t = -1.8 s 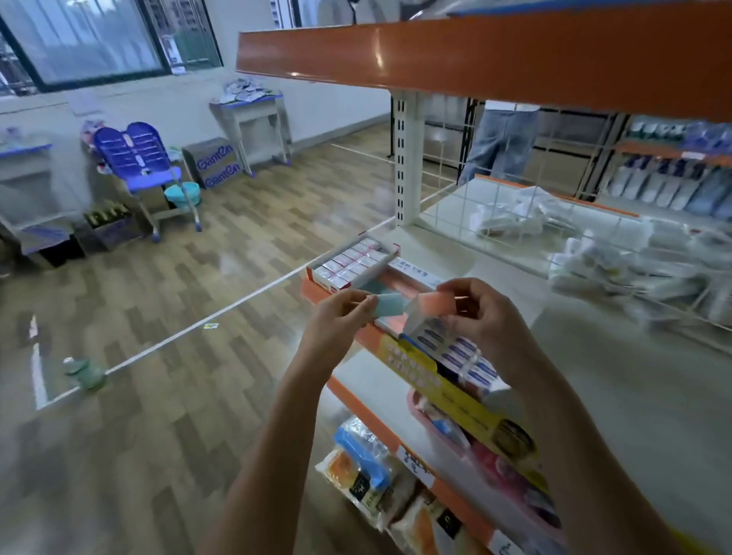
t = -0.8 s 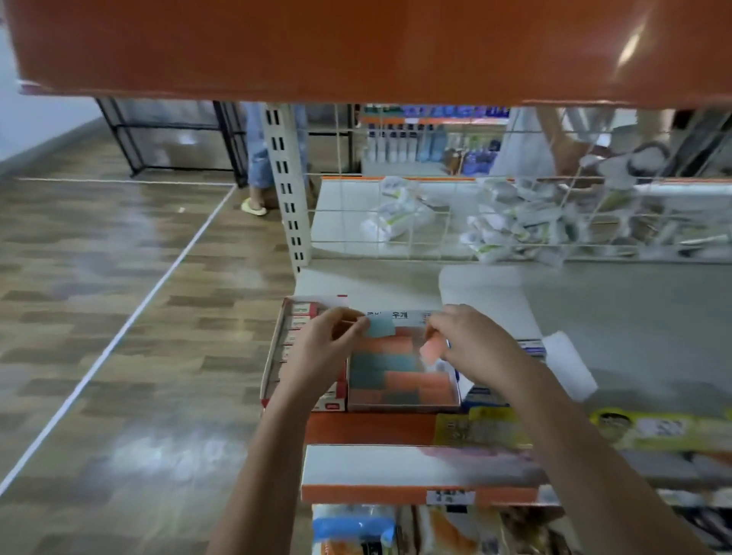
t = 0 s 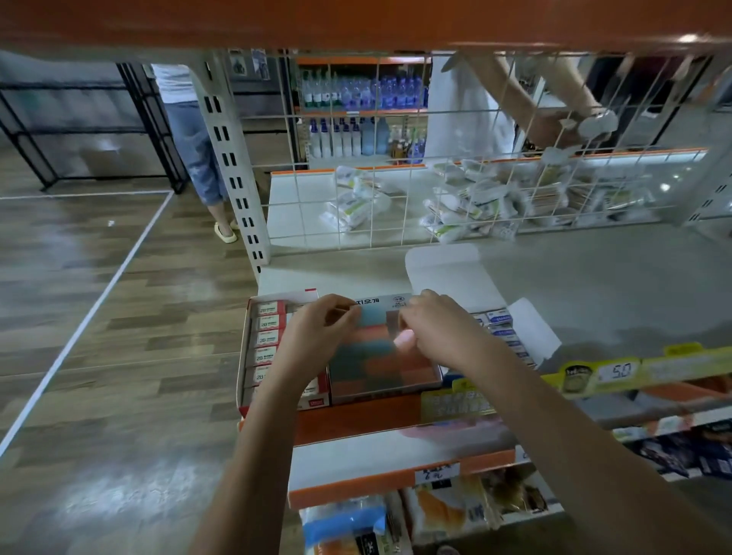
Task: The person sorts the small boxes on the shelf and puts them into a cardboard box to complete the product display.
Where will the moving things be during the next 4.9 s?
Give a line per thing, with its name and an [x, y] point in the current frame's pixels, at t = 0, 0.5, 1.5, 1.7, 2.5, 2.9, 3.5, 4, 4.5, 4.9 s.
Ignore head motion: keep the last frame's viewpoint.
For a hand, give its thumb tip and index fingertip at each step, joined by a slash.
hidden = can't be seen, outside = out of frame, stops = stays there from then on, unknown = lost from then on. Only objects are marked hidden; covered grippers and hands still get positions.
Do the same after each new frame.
left hand: [359, 307]/[360, 305] [351, 307]/[353, 307] [395, 310]/[390, 309] [398, 312]/[392, 303] [398, 316]/[395, 307] [395, 323]/[398, 305] [399, 309]/[403, 300] [416, 316]/[415, 313] [403, 312]/[403, 315] [388, 321]/[398, 325]
right hand: [413, 326]/[406, 326] [413, 329]/[398, 323] [431, 326]/[436, 311] [440, 329]/[440, 329] [439, 329]/[438, 325] [439, 329]/[437, 325] [440, 331]/[440, 328] [441, 331]/[441, 329] [442, 329]/[441, 328] [438, 326]/[437, 325]

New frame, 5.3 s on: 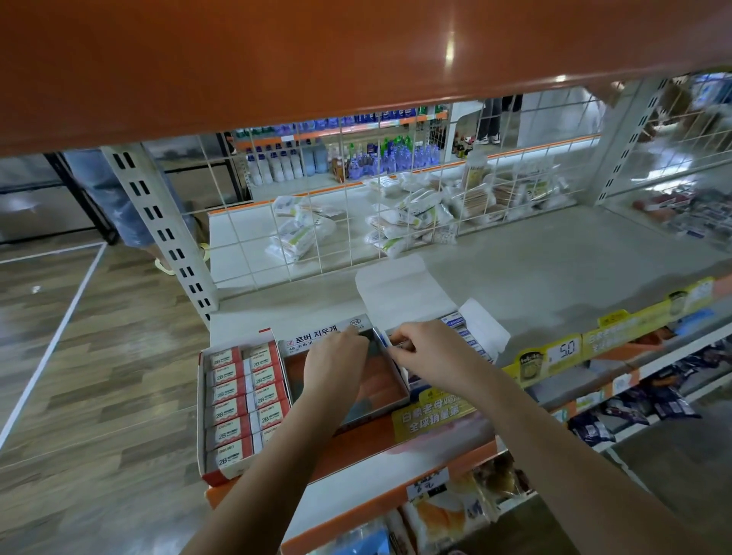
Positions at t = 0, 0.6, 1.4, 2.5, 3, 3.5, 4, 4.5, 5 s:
small blue and white boxed eraser: hidden hidden hidden hidden [725, 195] [642, 235] [522, 352] [414, 339] [415, 326]
small blue and white boxed eraser: hidden hidden hidden outside outside [662, 221] [540, 316] [439, 333] [432, 339]
left hand: [349, 349]/[363, 340] [365, 284]/[366, 278] outside/[727, 255] [725, 207]/[723, 201] outside/[721, 183] [646, 238]/[636, 229] [534, 357]/[514, 342] [420, 338]/[406, 316] [417, 322]/[412, 305]
right hand: [386, 342]/[388, 342] [412, 312]/[404, 292] outside outside outside [665, 224]/[651, 213] [548, 325]/[533, 316] [438, 327]/[429, 325] [430, 328]/[420, 328]

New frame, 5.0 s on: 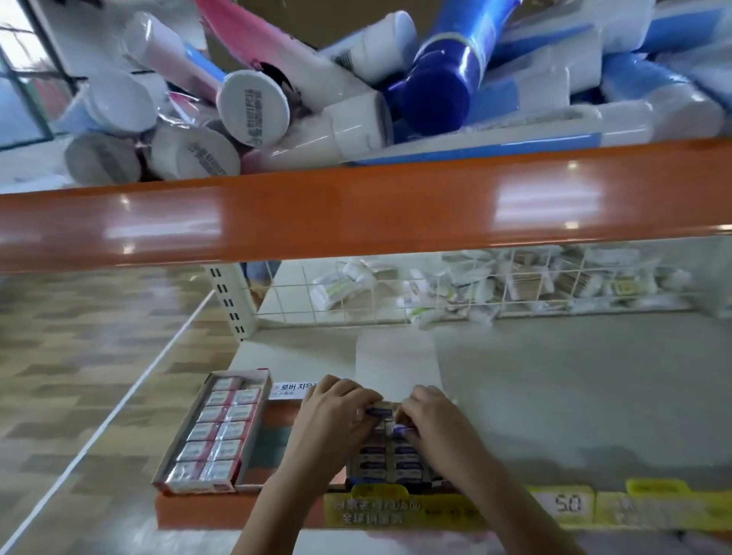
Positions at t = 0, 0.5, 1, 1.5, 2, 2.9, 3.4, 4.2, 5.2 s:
small blue and white boxed eraser: [379, 411] [419, 415] hidden hidden hidden hidden hidden hidden hidden
left hand: [380, 408]/[385, 387] [431, 414]/[431, 399] [443, 418]/[444, 399] [445, 422]/[449, 403] [673, 419]/[672, 393] outside outside outside outside
right hand: [402, 417]/[396, 414] [452, 402]/[447, 380] [463, 413]/[462, 387] [466, 413]/[465, 393] [695, 425]/[698, 397] outside outside outside outside

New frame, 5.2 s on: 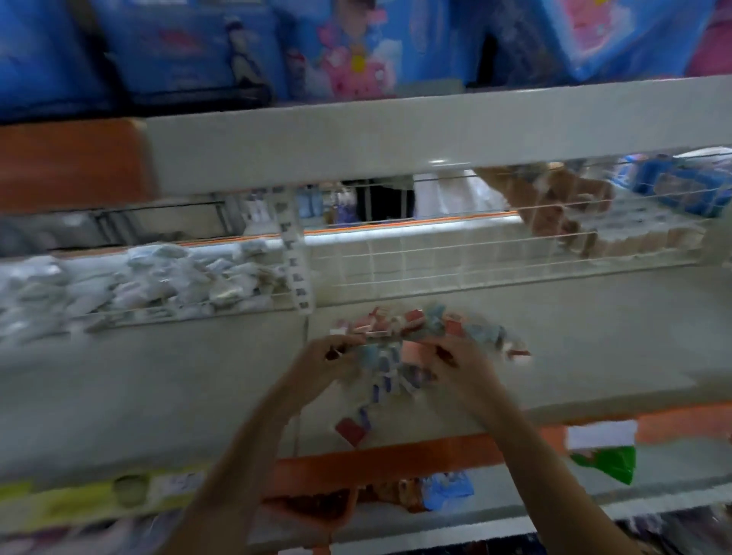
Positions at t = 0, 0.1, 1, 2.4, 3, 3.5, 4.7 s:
light blue eraser: [366, 355] [317, 366] outside outside outside hidden hidden
pink eraser: [416, 354] [366, 357] outside outside outside hidden hidden
left hand: [358, 355]/[367, 345] [308, 363]/[316, 362] outside outside outside outside outside
right hand: [421, 351]/[411, 349] [369, 355]/[359, 352] outside outside outside outside outside

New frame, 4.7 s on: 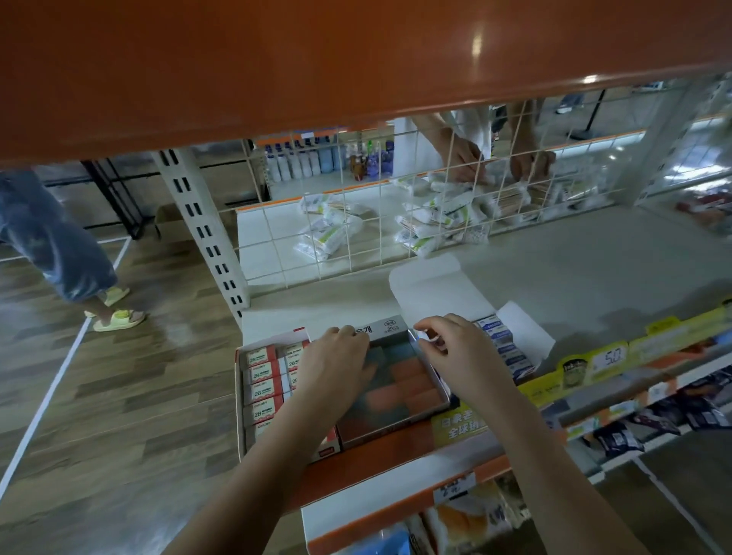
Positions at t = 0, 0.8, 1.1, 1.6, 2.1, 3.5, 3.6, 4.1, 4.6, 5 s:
small blue and white boxed eraser: hidden hidden hidden hidden hidden [699, 293] [668, 325] [438, 380] [355, 350] [361, 358]
pink eraser: hidden hidden hidden hidden outside [711, 276] [684, 299] [468, 319] [393, 344] [395, 344]
left hand: [380, 349]/[371, 330] outside outside outside outside [713, 304]/[683, 299] [681, 338]/[652, 331] [437, 400]/[423, 373] [344, 361]/[339, 343] [348, 356]/[350, 342]
right hand: [419, 334]/[413, 320] outside outside outside outside [702, 268]/[716, 272] [671, 294]/[695, 298] [462, 319]/[474, 320] [392, 326]/[378, 330] [395, 325]/[389, 326]

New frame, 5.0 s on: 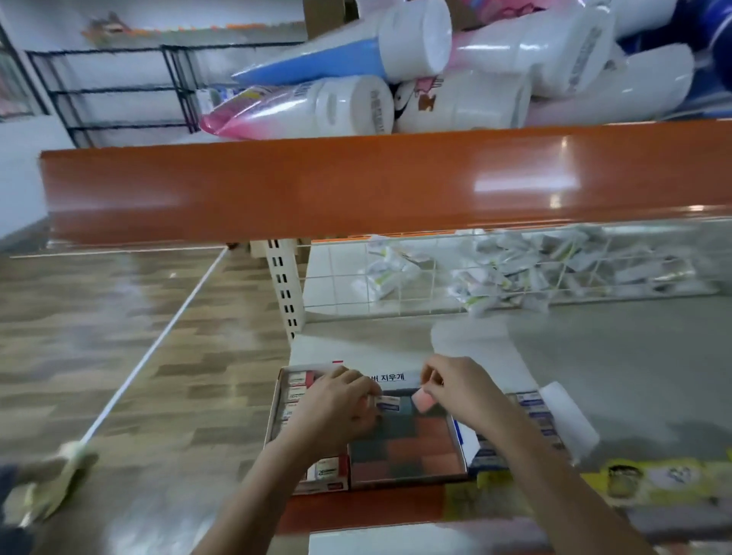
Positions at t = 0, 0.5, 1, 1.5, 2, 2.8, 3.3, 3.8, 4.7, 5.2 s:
small blue and white boxed eraser: [388, 404] [385, 410] [388, 417] [460, 404] hidden hidden hidden hidden hidden hidden
left hand: [375, 399]/[381, 386] [379, 402]/[388, 388] [382, 412]/[391, 394] [451, 402]/[455, 385] [540, 423]/[535, 409] [554, 416]/[541, 400] outside outside outside outside
right hand: [427, 379]/[421, 379] [424, 393]/[424, 380] [425, 397]/[420, 384] [536, 381]/[532, 362] [576, 412]/[569, 392] [601, 408]/[587, 392] outside outside outside outside

